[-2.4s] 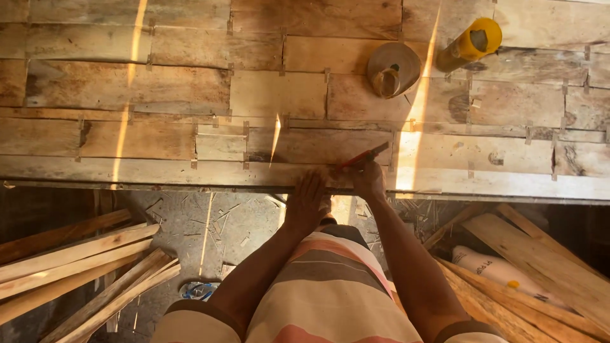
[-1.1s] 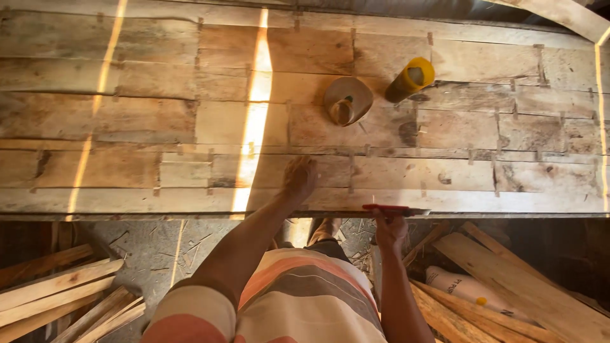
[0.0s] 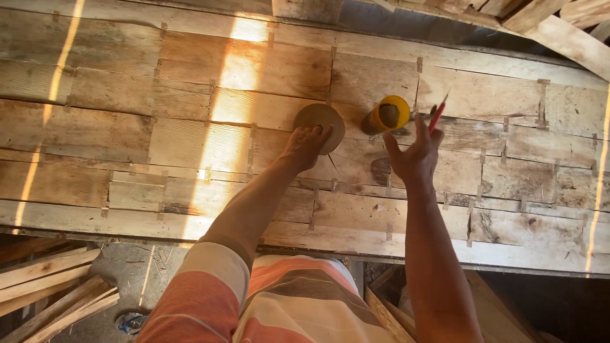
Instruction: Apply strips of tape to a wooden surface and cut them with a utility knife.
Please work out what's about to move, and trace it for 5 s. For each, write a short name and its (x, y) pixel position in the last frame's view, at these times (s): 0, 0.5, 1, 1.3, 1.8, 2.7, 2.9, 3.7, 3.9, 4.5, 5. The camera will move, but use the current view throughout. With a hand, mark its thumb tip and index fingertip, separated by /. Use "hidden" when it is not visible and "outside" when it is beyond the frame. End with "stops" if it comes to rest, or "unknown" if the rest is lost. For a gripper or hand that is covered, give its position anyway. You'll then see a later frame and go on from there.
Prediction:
red utility knife: (437, 114) (428, 95) (428, 97) (428, 94) (430, 92) (432, 87) (432, 90) (435, 100) (438, 143) (404, 207) (419, 200)
roll of brown paper tape: (318, 129) (290, 149) (299, 139) stops
left hand: (314, 152)/(330, 125) (292, 171)/(303, 145) (323, 133)/(316, 108) (329, 125)/(328, 93) (324, 128)/(335, 103) (339, 90)/(339, 60) (338, 105)/(339, 78) (313, 178)/(310, 139) (312, 198)/(313, 167) (328, 215)/(336, 185) (341, 233)/(335, 196)
right hand: (390, 136)/(418, 115) (373, 122)/(409, 102) (374, 121)/(409, 102) (374, 121)/(410, 101) (376, 119)/(412, 99) (379, 114)/(412, 94) (379, 117)/(414, 97) (374, 127)/(426, 98) (384, 149)/(430, 140) (377, 214)/(389, 205) (399, 206)/(399, 204)

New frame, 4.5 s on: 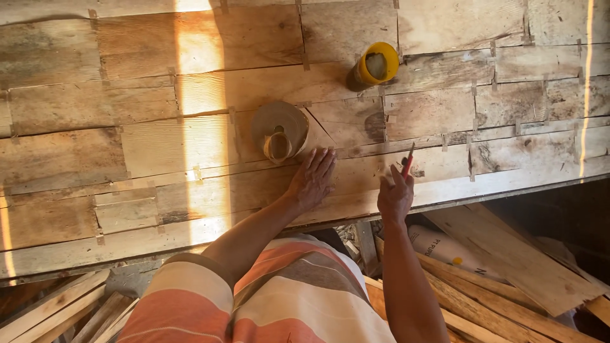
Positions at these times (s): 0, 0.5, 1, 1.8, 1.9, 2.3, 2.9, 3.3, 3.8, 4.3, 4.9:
red utility knife: (408, 164) (421, 154) (484, 213) (429, 141) (433, 140) (473, 190) (455, 217) (474, 199) (460, 165) (436, 158) (431, 153)
roll of brown paper tape: (280, 130) (280, 130) (280, 130) (280, 130) (280, 130) (280, 130) (280, 130) (280, 130) (280, 130) (280, 130) (284, 108)
left hand: (333, 189)/(334, 158) (349, 205)/(335, 169) (384, 142)/(400, 118) (381, 122)/(386, 120) (388, 136)/(393, 135) (418, 206)/(416, 200) (409, 147)/(412, 134) (401, 203)/(407, 173) (407, 209)/(411, 173) (375, 201)/(371, 181) (289, 137)/(285, 112)
right hand: (382, 178)/(392, 166) (402, 165)/(402, 162) (466, 222)/(465, 218) (420, 159)/(420, 154) (420, 161)/(420, 159) (451, 199)/(451, 198) (430, 223)/(431, 222) (467, 205)/(487, 199) (449, 162)/(460, 157) (423, 161)/(430, 156) (420, 153)/(428, 150)

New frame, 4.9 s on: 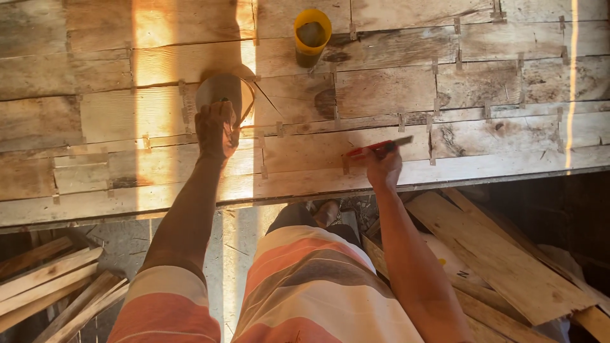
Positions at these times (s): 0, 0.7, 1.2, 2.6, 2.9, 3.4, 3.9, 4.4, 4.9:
red utility knife: (377, 149) (362, 173) (380, 195) (531, 169) (568, 206) (442, 144) (378, 133) (367, 116) (378, 143)
roll of brown paper tape: (225, 100) (218, 100) (291, 138) (334, 134) (339, 126) stops
left hand: (234, 129)/(228, 104) (238, 130)/(224, 93) (302, 167)/(302, 132) (340, 157)/(334, 144) (317, 158)/(316, 153) (345, 150)/(342, 136) (340, 142)/(339, 138) (354, 152)/(352, 149) (344, 147)/(346, 129)
right hand: (366, 148)/(376, 146) (349, 177)/(356, 171) (370, 194)/(375, 195) (521, 176)/(522, 183) (548, 209)/(558, 207) (435, 154)/(442, 147) (372, 145)/(377, 140) (360, 130)/(367, 129) (386, 148)/(383, 138)

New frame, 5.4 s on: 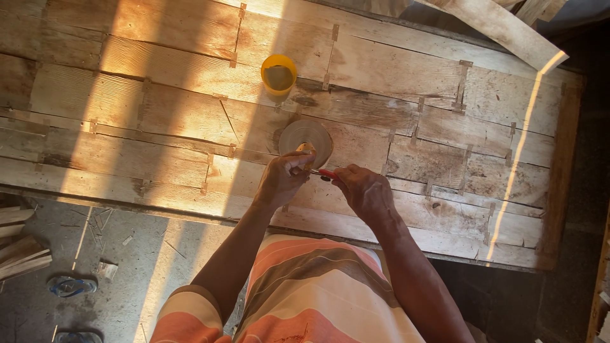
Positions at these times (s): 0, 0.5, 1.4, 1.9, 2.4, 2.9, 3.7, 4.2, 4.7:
red utility knife: (329, 174) (319, 177) (328, 181) (341, 198) (349, 195) (336, 191) (349, 180) (364, 188) hidden
short strip of brown tape: hidden hidden hidden hidden hidden hidden (296, 163) (299, 160) (285, 107)
left hand: (309, 175)/(314, 154) (305, 181)/(311, 160) (312, 190)/(309, 170) (317, 200)/(325, 185) (322, 195)/(329, 177) (318, 193)/(326, 174) (310, 170)/(308, 168) (304, 164)/(304, 160) (291, 113)/(271, 84)
right hand: (332, 181)/(336, 174) (325, 186)/(332, 182) (333, 188)/(340, 185) (347, 201)/(347, 194) (353, 202)/(356, 194) (342, 197)/(348, 196) (342, 185)/(349, 175) (311, 160)/(307, 159) (295, 112)/(295, 116)

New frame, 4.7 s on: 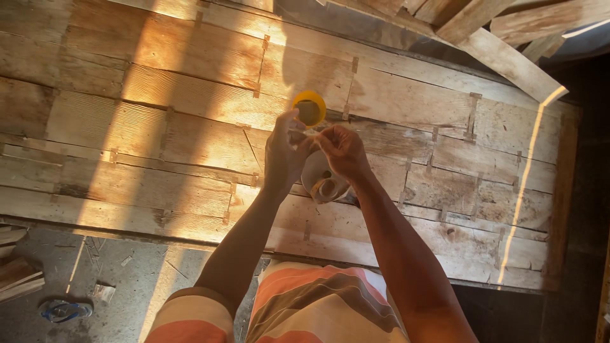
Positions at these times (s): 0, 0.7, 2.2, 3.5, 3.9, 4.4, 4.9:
short strip of brown tape: (310, 133) (305, 109) (311, 112) (305, 113) (319, 111) (362, 138) (390, 133)
left hand: (317, 140)/(299, 112) (304, 106)/(275, 103) (312, 110)/(309, 113) (299, 108)/(294, 109) (310, 113)/(309, 116) (353, 143)/(354, 143) (372, 158)/(370, 155)
right hand: (318, 137)/(317, 141) (307, 106)/(314, 110) (318, 109)/(324, 114) (319, 136)/(306, 116) (328, 121)/(336, 109) (372, 138)/(371, 133) (392, 136)/(391, 138)

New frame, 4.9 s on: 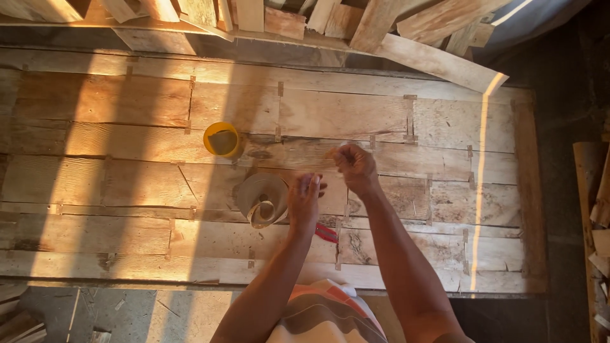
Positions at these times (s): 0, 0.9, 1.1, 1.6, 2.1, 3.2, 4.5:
red utility knife: (323, 232) (323, 232) (323, 232) (323, 232) (323, 232) (323, 232) (338, 247)
short strip of brown tape: (332, 153) (361, 102) (360, 102) (356, 99) (359, 96) hidden (371, 118)
left hand: (315, 179)/(314, 177) (283, 251)/(254, 243) (283, 250)/(254, 243) (278, 249)/(251, 241) (278, 246)/(250, 239) (281, 248)/(250, 241) (268, 253)/(258, 247)
right hand: (333, 156)/(334, 158) (362, 102)/(362, 104) (362, 102)/(365, 100) (358, 97)/(355, 97) (363, 87)/(365, 86) (371, 54)/(360, 62) (345, 252)/(349, 240)

